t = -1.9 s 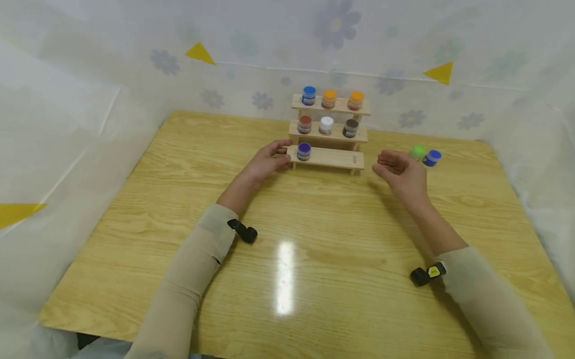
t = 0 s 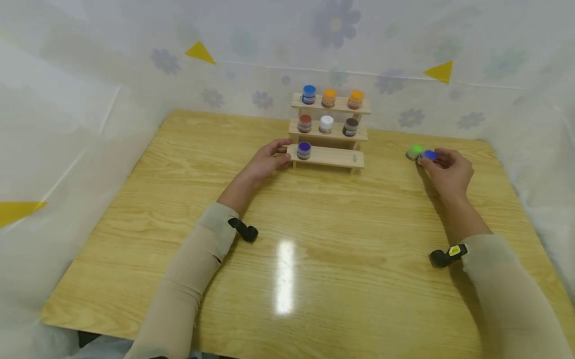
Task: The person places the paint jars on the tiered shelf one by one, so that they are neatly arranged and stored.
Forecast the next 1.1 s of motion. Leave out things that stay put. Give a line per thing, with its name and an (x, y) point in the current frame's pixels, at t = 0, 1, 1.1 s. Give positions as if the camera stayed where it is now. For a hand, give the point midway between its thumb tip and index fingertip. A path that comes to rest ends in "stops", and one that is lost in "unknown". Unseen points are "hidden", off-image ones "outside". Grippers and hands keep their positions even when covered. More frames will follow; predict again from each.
dark blue paint jar: (429, 158) (360, 154) (352, 154)
right hand: (430, 154) (364, 151) (357, 151)

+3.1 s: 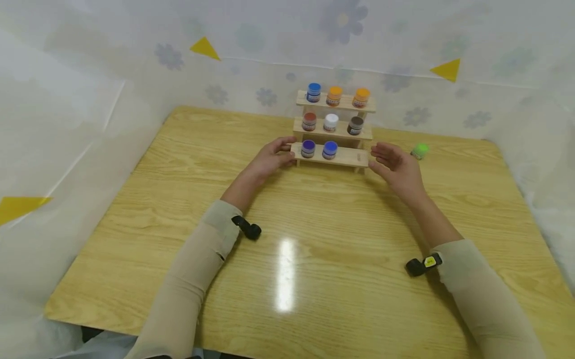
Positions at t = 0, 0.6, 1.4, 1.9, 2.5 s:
green paint jar: (420, 152) (420, 152) (421, 151) (412, 152) (381, 152)
right hand: (376, 154) (421, 163) (424, 147) (416, 150) (384, 150)

